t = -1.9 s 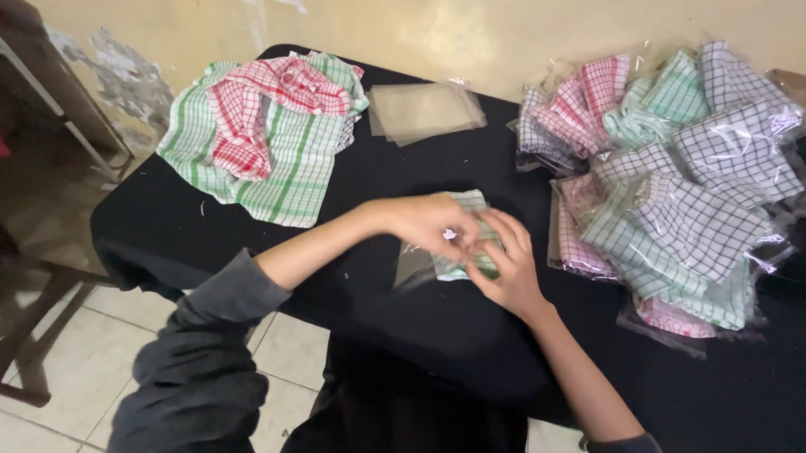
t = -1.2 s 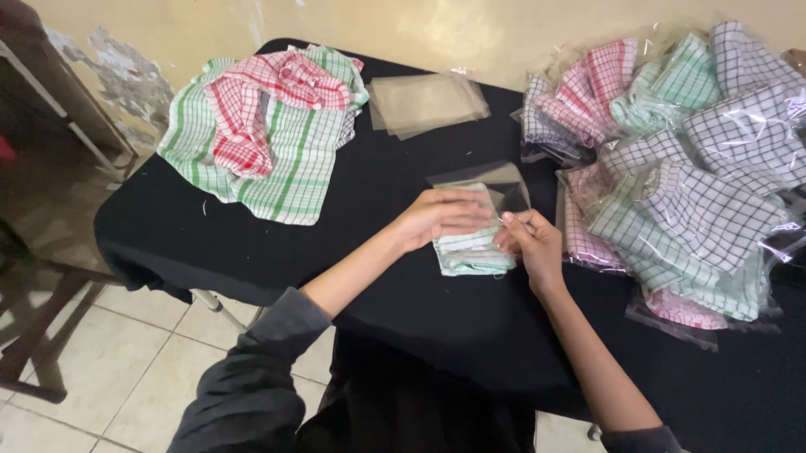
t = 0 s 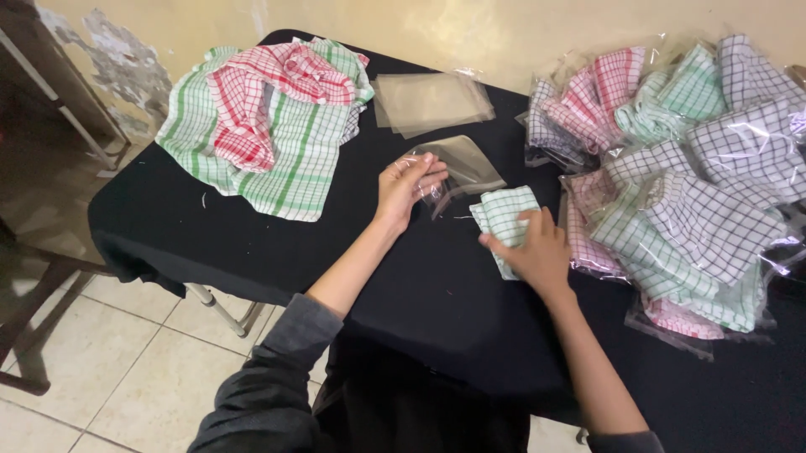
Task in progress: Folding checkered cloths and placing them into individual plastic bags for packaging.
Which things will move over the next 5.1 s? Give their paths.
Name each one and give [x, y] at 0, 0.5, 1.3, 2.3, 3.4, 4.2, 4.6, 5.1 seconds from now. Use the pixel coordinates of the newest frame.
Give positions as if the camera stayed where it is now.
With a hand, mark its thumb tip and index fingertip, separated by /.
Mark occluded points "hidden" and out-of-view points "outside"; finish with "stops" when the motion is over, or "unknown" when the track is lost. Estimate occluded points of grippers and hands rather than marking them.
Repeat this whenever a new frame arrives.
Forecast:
folded mint-green checkered cloth: [510, 229] [488, 235] [502, 217] [501, 203] [484, 191] [475, 180] [716, 154] [724, 176]
clear plastic bag: [456, 171] [459, 169] [494, 181] [471, 172] [475, 185] [474, 180] [714, 154] [725, 176]
left hand: [430, 154]/[434, 157] [432, 155]/[435, 157] [491, 220]/[492, 191] [483, 205]/[479, 200] [499, 240]/[498, 213] [499, 226]/[493, 212] [480, 221]/[489, 210] [475, 218]/[484, 210]
right hand: [485, 240]/[523, 219] [491, 249]/[470, 230] [510, 232]/[504, 201] [506, 220]/[516, 209] [506, 220]/[509, 199] [508, 217]/[535, 187] [782, 174]/[792, 192] [679, 194]/[698, 186]

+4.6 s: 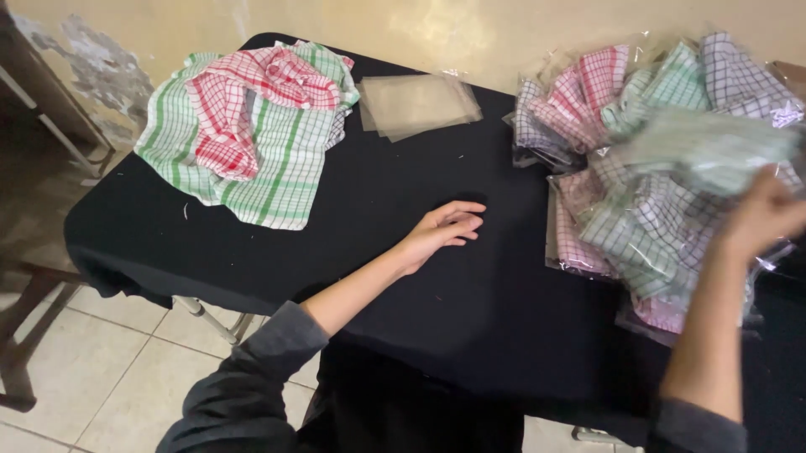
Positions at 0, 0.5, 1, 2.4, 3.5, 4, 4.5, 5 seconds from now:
folded mint-green checkered cloth: [708, 148] [718, 170] stops
clear plastic bag: [705, 148] [718, 170] stops
red and white checkered cloth: [246, 99] [246, 99] [246, 99] [433, 201] [477, 233] [449, 214] [457, 201] [465, 190]
left hand: [475, 222]/[483, 210] [469, 219]/[479, 210] [273, 129]/[244, 113] [456, 231]/[466, 196] [318, 91]/[333, 89] [379, 140]/[368, 109] [406, 325]/[411, 283] [334, 215]/[362, 204]
right hand: [773, 167]/[783, 184] [672, 189]/[690, 180] [634, 194]/[658, 171] [526, 205]/[521, 204] [625, 217]/[619, 206] [552, 180]/[558, 153] [482, 306]/[477, 284] [558, 268]/[565, 253]

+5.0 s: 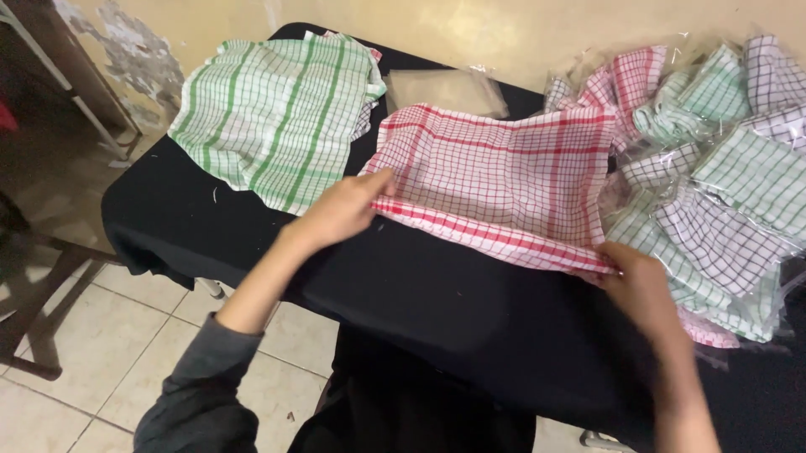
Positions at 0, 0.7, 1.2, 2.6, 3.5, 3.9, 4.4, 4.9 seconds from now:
red and white checkered cloth: [494, 189] [484, 214] [485, 202] [502, 201] [483, 200] [483, 200] [490, 202] [490, 199]
white cloth with green stripes and checks: [277, 120] [277, 120] [277, 120] [341, 191] [300, 151] [301, 158] [293, 163] [293, 163]
left hand: [362, 207]/[390, 198] [350, 198]/[358, 215] [381, 150]/[380, 159] [382, 232]/[385, 236] [306, 140]/[303, 117] [292, 119]/[299, 110] [416, 202]/[416, 183] [391, 199]/[377, 178]
right hand: [583, 272]/[592, 258] [628, 288]/[615, 289] [603, 232]/[607, 219] [596, 242]/[604, 232] [594, 242]/[603, 235] [593, 244]/[603, 237] [592, 246]/[611, 233] [599, 245]/[590, 229]

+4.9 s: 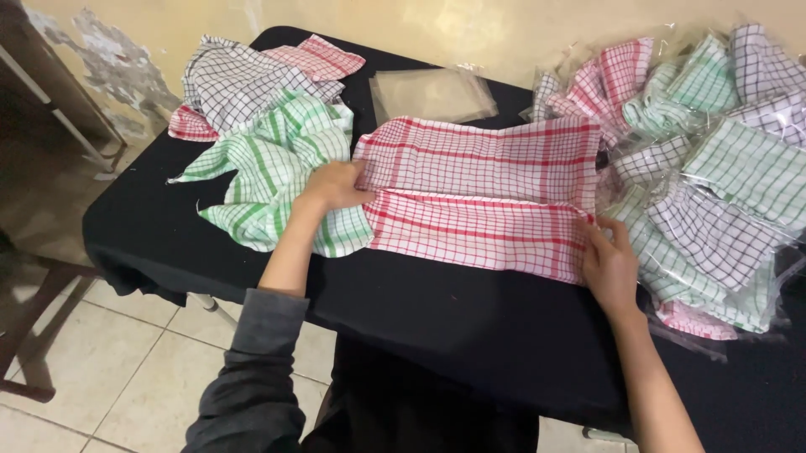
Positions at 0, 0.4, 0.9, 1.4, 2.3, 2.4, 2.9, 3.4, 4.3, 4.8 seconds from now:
left hand: [379, 203]/[364, 182] [363, 203]/[353, 192] [362, 178]/[361, 170] [403, 186]/[404, 165] [357, 195]/[340, 198] [361, 199]/[323, 199] [352, 184]/[346, 164] [342, 200]/[354, 178] [371, 213]/[376, 177] [357, 214]/[341, 188]
right hand: [590, 240]/[580, 224] [586, 243]/[579, 218] [578, 245]/[583, 217] [561, 237]/[566, 221] [585, 240]/[600, 247] [596, 238]/[614, 262] [590, 242]/[607, 260] [600, 244]/[613, 257] [533, 273]/[544, 253] [535, 285]/[544, 260]

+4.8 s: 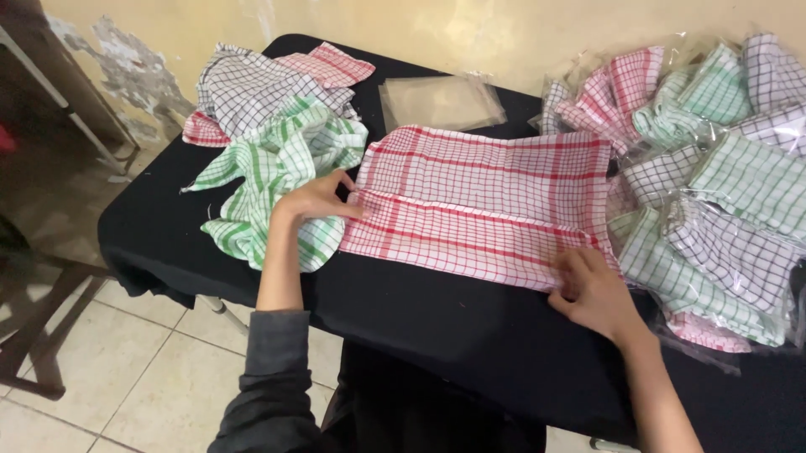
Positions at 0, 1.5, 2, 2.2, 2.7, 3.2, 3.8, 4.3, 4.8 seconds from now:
red and white checkered cloth: [481, 208] [485, 230] [481, 227] [479, 230] [479, 235] [478, 234] [481, 236] [480, 250] [481, 256]
left hand: [370, 220]/[354, 193] [382, 142]/[371, 139] [398, 143]/[392, 128] [405, 180]/[414, 172] [384, 224]/[385, 209] [389, 200]/[391, 192] [380, 166]/[386, 155] [359, 189]/[354, 194] [350, 229]/[337, 228]
right hand: [547, 293]/[556, 268] [580, 223]/[578, 198] [588, 180]/[614, 160] [566, 207]/[562, 197] [565, 272]/[569, 259] [562, 247]/[569, 224] [593, 212]/[599, 199] [613, 257]/[608, 249] [615, 300]/[604, 301]

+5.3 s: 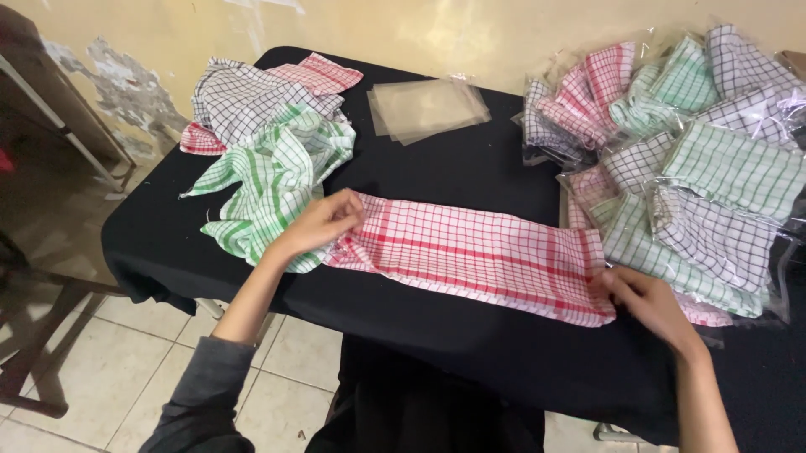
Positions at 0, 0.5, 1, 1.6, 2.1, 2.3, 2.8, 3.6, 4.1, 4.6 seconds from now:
red and white checkered cloth: [469, 255] [469, 256] [469, 251] [479, 212] [469, 216] [467, 218] [467, 222] [474, 217] stops
left hand: [360, 218]/[362, 220] [355, 204]/[353, 207] [371, 193]/[357, 186] [382, 160]/[375, 139] [543, 264]/[541, 237] [554, 285]/[553, 246] [457, 197]/[451, 189] [387, 179]/[374, 170] [370, 155]/[376, 141] [362, 151]/[362, 144]
right hand: [605, 275]/[592, 290] [589, 266]/[606, 287] [579, 250]/[606, 284] [570, 225]/[599, 218] [567, 228]/[595, 213] [575, 224]/[584, 216] [584, 235]/[599, 231] [570, 267]/[572, 254] [583, 251]/[575, 250] [616, 214]/[610, 211]

